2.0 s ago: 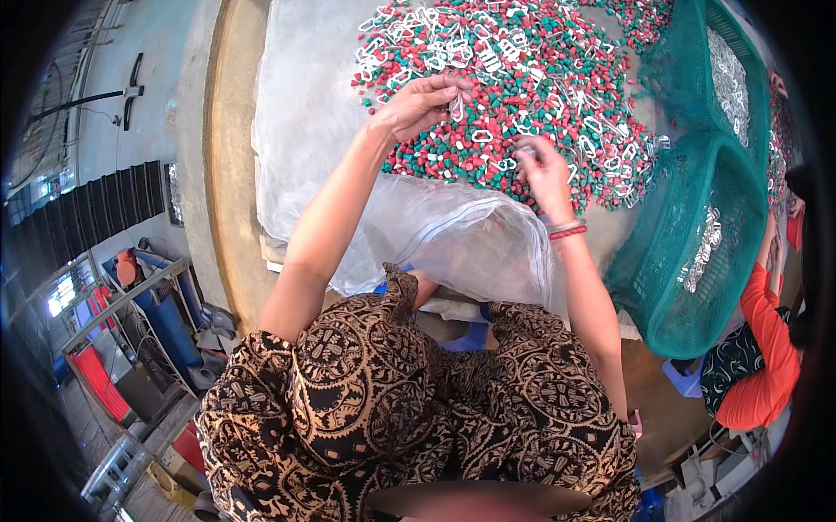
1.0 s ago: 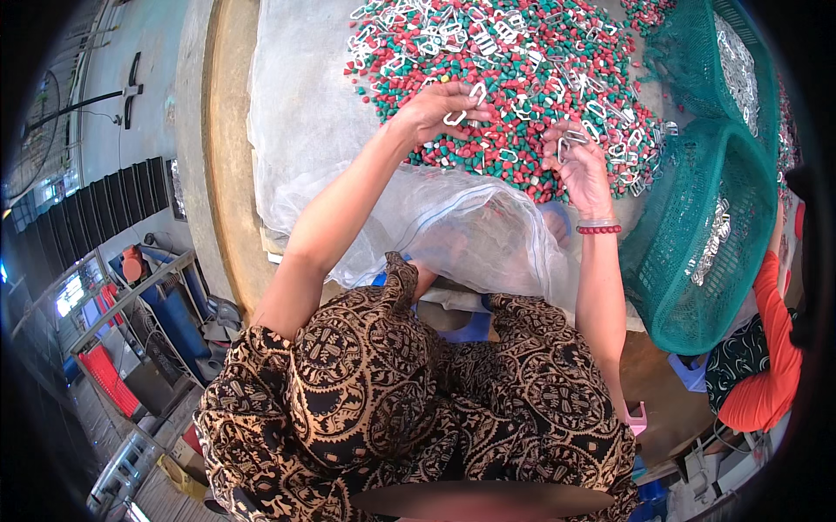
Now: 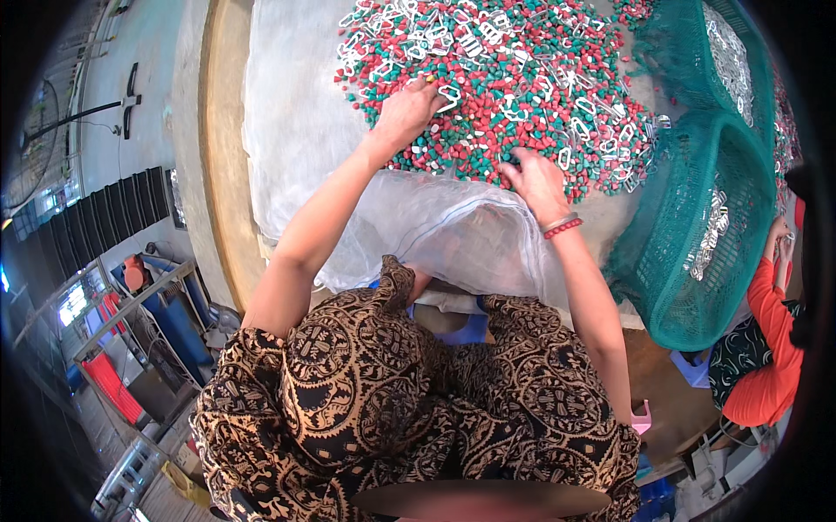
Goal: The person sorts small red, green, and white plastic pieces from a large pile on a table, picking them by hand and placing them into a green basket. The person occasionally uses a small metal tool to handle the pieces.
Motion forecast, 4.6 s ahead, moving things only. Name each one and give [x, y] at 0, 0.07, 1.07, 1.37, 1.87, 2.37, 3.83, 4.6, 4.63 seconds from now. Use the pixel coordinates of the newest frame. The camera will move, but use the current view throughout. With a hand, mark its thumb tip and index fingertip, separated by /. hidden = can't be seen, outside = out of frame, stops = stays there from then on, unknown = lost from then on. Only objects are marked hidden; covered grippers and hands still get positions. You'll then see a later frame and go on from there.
bunch of silver metal buckles: [447, 97] [447, 94] [441, 102] [439, 105] [458, 97] [488, 127] hidden [433, 85] [440, 82]
bunch of silver metal buckles: hidden hidden hidden hidden [551, 158] [591, 165] [541, 152] [598, 160] [602, 163]
left hand: [444, 101]/[435, 97] [441, 95]/[431, 93] [445, 91]/[440, 94] [462, 101]/[453, 104] [474, 107]/[458, 102] [495, 141]/[490, 128] [527, 103]/[527, 93] [436, 55]/[449, 73] [447, 58]/[459, 78]
right hand: [507, 166]/[517, 157] [501, 168]/[514, 162] [507, 134]/[512, 123] [490, 160]/[498, 157] [551, 131]/[548, 146] [579, 154]/[585, 158] [530, 150]/[530, 144] [606, 137]/[591, 132] [610, 138]/[595, 135]

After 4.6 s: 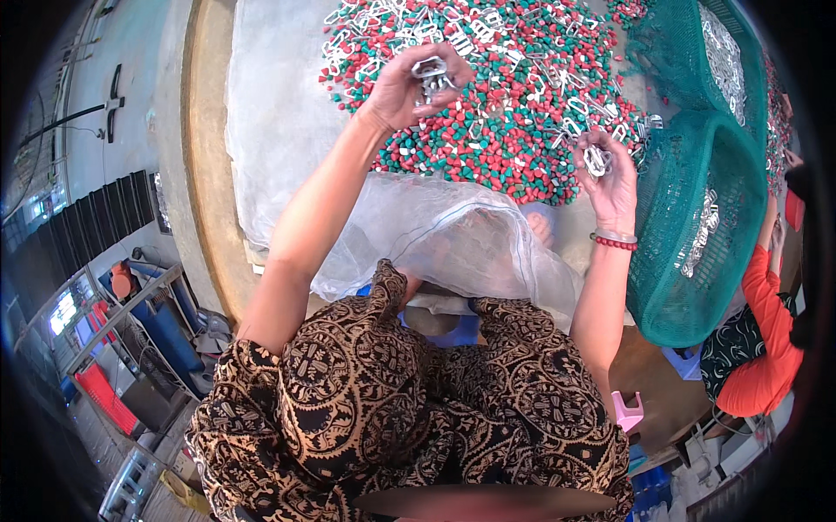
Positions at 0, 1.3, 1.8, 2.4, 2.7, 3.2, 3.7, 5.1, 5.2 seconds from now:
bunch of silver metal buckles: [432, 78] [443, 88] [443, 85] [443, 82] [451, 94] [475, 105] [499, 116] hidden hidden
bunch of silver metal buckles: [596, 161] [608, 160] hidden hidden hidden [623, 159] [516, 165] hidden hidden
left hand: [440, 54]/[453, 74] [460, 57]/[465, 79] [506, 137]/[505, 126] [454, 43]/[450, 83] [483, 80]/[488, 90] [462, 83]/[464, 77] [510, 132]/[510, 126] [448, 138]/[470, 116] [442, 133]/[462, 114]
right hand: [604, 136]/[589, 132] [636, 136]/[614, 142] [539, 129]/[547, 125] [516, 109]/[529, 108] [517, 135]/[522, 134] [641, 133]/[627, 144] [536, 136]/[502, 124] [527, 144]/[523, 127] [510, 147]/[506, 133]

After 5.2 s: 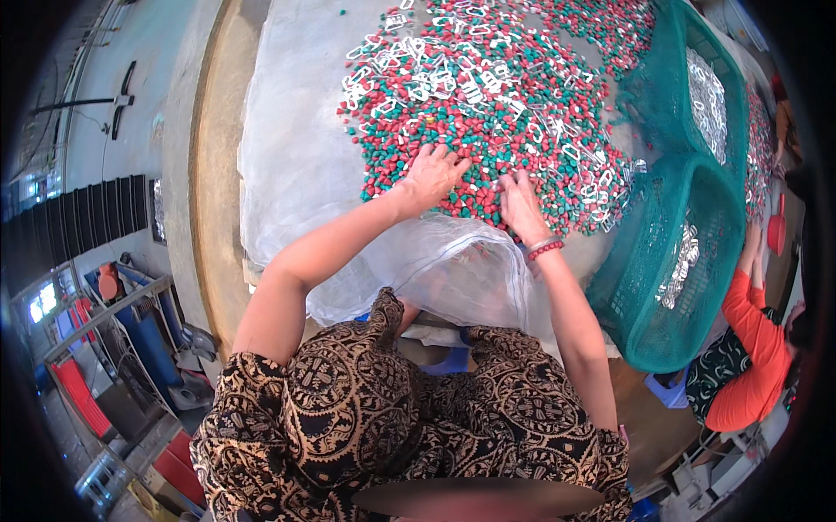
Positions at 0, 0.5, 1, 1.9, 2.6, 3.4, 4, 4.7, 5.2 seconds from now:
small bunch of silver metal buckles: hidden hidden hidden hidden [540, 182] [529, 213] [546, 209] hidden hidden
left hand: [443, 178]/[464, 161] [415, 120]/[416, 88] [479, 143]/[470, 158] [436, 118]/[433, 141] [452, 148]/[442, 149] [474, 121]/[463, 112] [546, 173]/[535, 167] [512, 86]/[503, 82] [490, 77]/[481, 81]
right hand: [505, 194]/[502, 180] [531, 183]/[532, 159] [508, 199]/[504, 188] [562, 169]/[556, 160] [533, 184]/[538, 178] [530, 186]/[514, 182] [548, 187]/[539, 185] [628, 182]/[629, 167] [546, 148]/[549, 153]

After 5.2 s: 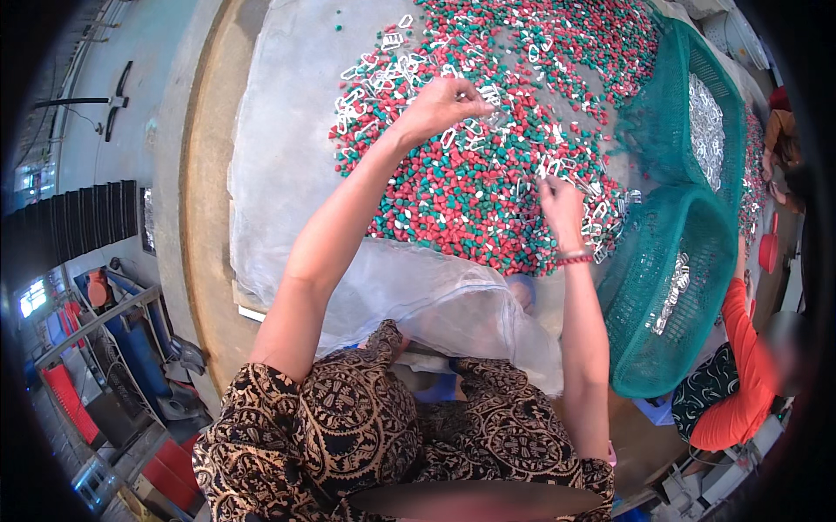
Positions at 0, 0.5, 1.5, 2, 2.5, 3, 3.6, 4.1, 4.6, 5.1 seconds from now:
small bunch of silver metal buckles: hidden [611, 198] [518, 229] [690, 307] hidden hidden hidden hidden hidden hidden
handful of silver metal buckles: hidden hidden hidden hidden hidden hidden [530, 222] [503, 216] [508, 215] [558, 224]
left hand: [491, 109]/[481, 111] [524, 105]/[508, 101] [495, 176]/[482, 177] [463, 123]/[450, 116] [455, 121]/[443, 116] [341, 121]/[332, 124] [425, 139]/[409, 133] [400, 132]/[395, 129] [468, 183]/[469, 159] [362, 144]/[368, 127]
right hand: [542, 179]/[545, 184] [616, 206]/[609, 206] [523, 202]/[500, 206] [706, 308]/[690, 317] [534, 188]/[544, 173] [522, 215]/[532, 209] [535, 194]/[527, 203] [505, 198]/[494, 180] [521, 198]/[507, 187] [547, 197]/[543, 189]

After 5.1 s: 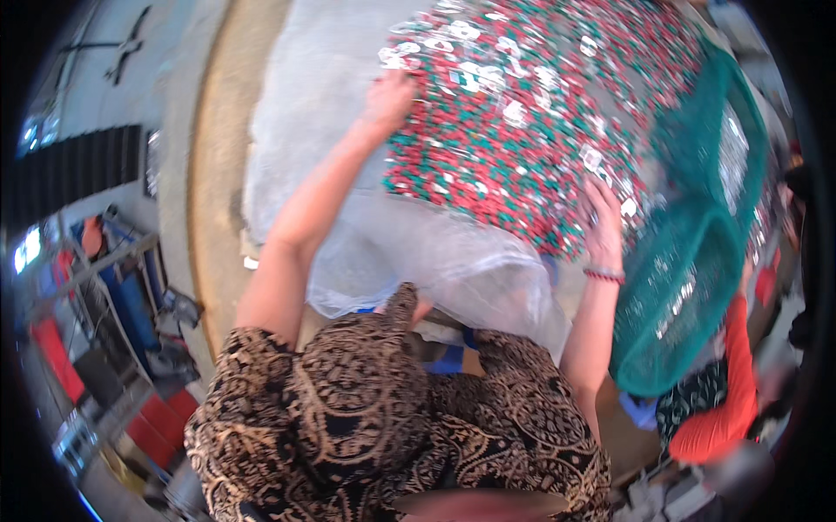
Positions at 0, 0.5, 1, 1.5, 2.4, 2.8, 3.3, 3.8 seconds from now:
handful of silver metal buckles: [592, 213] [611, 230] [630, 249] hidden hidden hidden [587, 230] [552, 221]
left hand: [402, 102]/[412, 86] [453, 97]/[456, 93] [388, 75]/[407, 82] [403, 88]/[421, 82] [448, 100]/[436, 105] [377, 64]/[382, 74] [473, 138]/[466, 128] [508, 165]/[525, 145]
right hand: [586, 185]/[582, 177] [585, 180]/[589, 177] [653, 239]/[639, 227] [564, 211]/[567, 203] [602, 201]/[597, 213] [560, 210]/[562, 205] [593, 207]/[592, 208] [565, 190]/[550, 194]

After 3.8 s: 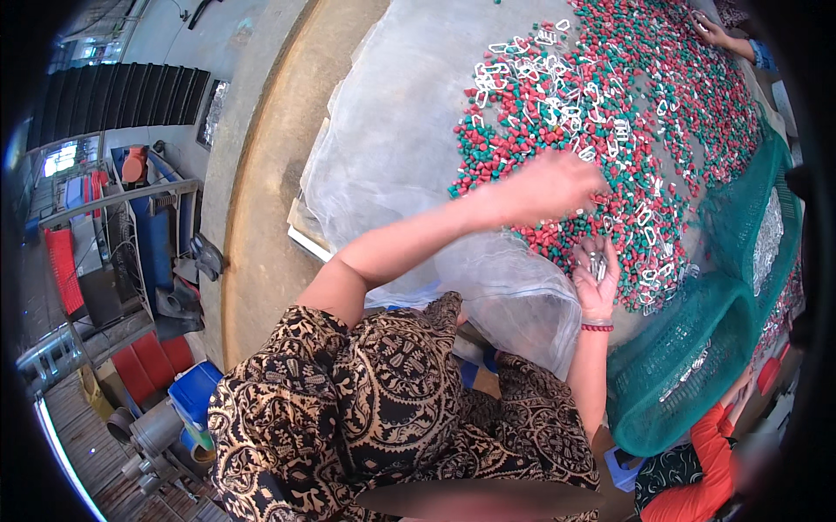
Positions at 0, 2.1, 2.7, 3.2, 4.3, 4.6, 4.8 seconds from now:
handful of silver metal buckles: [597, 265] [616, 291] [622, 285] hidden [583, 324] [616, 335] [605, 301]
left hand: [574, 202]/[593, 188] [509, 109]/[515, 119] [518, 147]/[519, 136] [513, 143]/[510, 119] [483, 127]/[481, 113] [486, 113]/[481, 97] [532, 112]/[523, 94]
right hand: [615, 239]/[602, 239] [631, 269]/[623, 272] [632, 259]/[630, 249] [623, 280]/[635, 260] [610, 296]/[597, 302] [643, 319]/[633, 311] [633, 296]/[624, 271]

